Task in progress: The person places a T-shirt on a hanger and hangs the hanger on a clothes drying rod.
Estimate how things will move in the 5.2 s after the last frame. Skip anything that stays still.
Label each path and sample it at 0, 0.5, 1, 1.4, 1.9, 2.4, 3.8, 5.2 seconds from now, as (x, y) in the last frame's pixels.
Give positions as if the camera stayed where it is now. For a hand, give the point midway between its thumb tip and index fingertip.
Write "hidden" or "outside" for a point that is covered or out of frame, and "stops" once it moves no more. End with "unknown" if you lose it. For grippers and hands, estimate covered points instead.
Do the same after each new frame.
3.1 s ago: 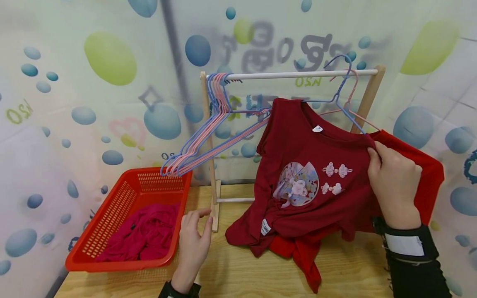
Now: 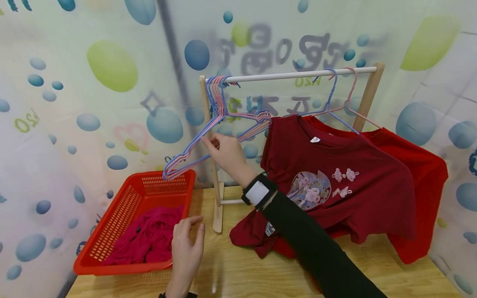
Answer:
blue wire hanger: hidden hidden (223, 127) (224, 126) (225, 124) (228, 126) (273, 191) (278, 208)
left hand: (209, 221) (209, 222) (209, 222) (209, 221) (208, 222) (208, 221) (207, 221) (174, 215)
right hand: (211, 143) (202, 141) (207, 135) (206, 133) (206, 130) (210, 132) (271, 202) (296, 222)

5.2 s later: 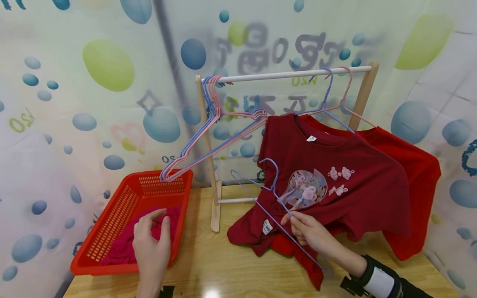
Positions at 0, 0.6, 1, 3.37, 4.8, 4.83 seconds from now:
magenta T-shirt: (130, 239) (130, 239) (130, 239) (145, 234) stops
left hand: (171, 215) (127, 205) (132, 188) (140, 214) (136, 244) (136, 244)
right hand: (292, 220) (303, 220) (308, 220) (315, 226) stops

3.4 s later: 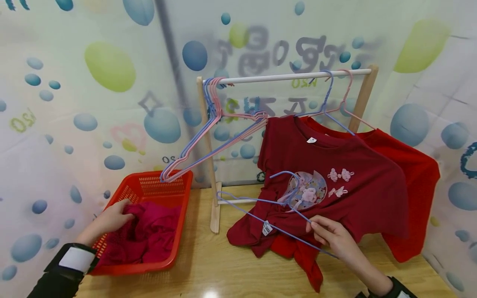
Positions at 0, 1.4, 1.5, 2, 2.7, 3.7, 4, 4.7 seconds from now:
blue wire hanger: (281, 213) (281, 213) (281, 213) (288, 210) (303, 206) stops
magenta T-shirt: (145, 234) (149, 235) (149, 235) (143, 231) (191, 209) (237, 208) (238, 224) (229, 237)
left hand: (140, 214) (136, 244) (136, 244) (143, 216) (176, 173) (209, 150) (227, 179) (219, 201)
right hand: (315, 227) (315, 228) (315, 228) (321, 225) (331, 222) stops

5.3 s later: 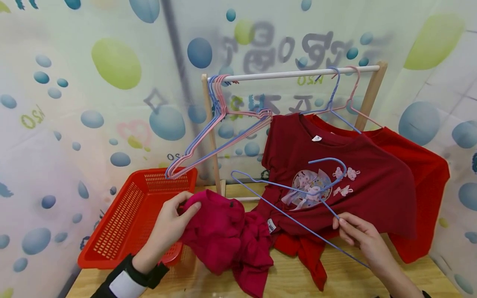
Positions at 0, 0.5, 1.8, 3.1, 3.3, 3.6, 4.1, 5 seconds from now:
blue wire hanger: (311, 206) (316, 209) (309, 222) (298, 226) (295, 225) (292, 225) (287, 226) (276, 223)
magenta T-shirt: (227, 236) (224, 235) (225, 237) (230, 247) stops
left hand: (207, 204) (206, 198) (216, 199) (235, 218) (237, 219) (239, 221) (244, 221) (246, 218)
right hand: (343, 224) (351, 225) (345, 238) (333, 238) (331, 237) (329, 236) (322, 235) (310, 230)

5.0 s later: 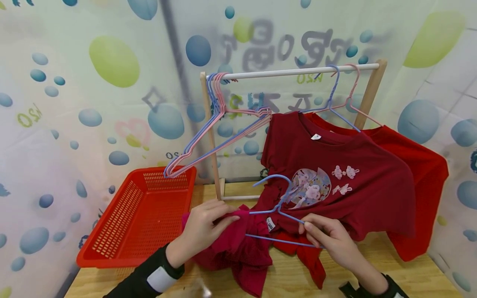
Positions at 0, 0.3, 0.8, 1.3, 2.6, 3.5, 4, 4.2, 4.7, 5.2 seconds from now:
blue wire hanger: (275, 222) (272, 223) (268, 222) (264, 224) (239, 201) (236, 204) (232, 202) (232, 200) (228, 197) hidden
magenta T-shirt: (232, 243) (232, 243) (233, 245) (234, 245) (223, 233) (223, 235) (223, 235) (227, 233) (233, 230) (239, 230)
left hand: (245, 217) (247, 218) (253, 218) (256, 218) (227, 196) (224, 200) (219, 199) stops
right hand: (309, 229) (308, 230) (302, 230) (298, 230) (289, 210) (243, 227) unknown

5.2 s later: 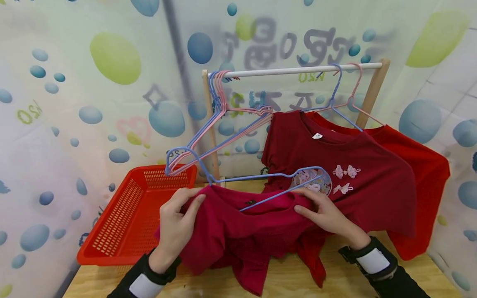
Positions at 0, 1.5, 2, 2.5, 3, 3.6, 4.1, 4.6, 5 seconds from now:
blue wire hanger: hidden (225, 195) (226, 197) (227, 199) (231, 202) (237, 204) (240, 203) (242, 203) (244, 202)
magenta T-shirt: (240, 229) (247, 230) (249, 231) (248, 233) (249, 235) stops
right hand: (298, 200) (330, 198) (333, 198) (334, 197) (329, 199) (314, 203) (304, 203) (297, 202) (294, 199)

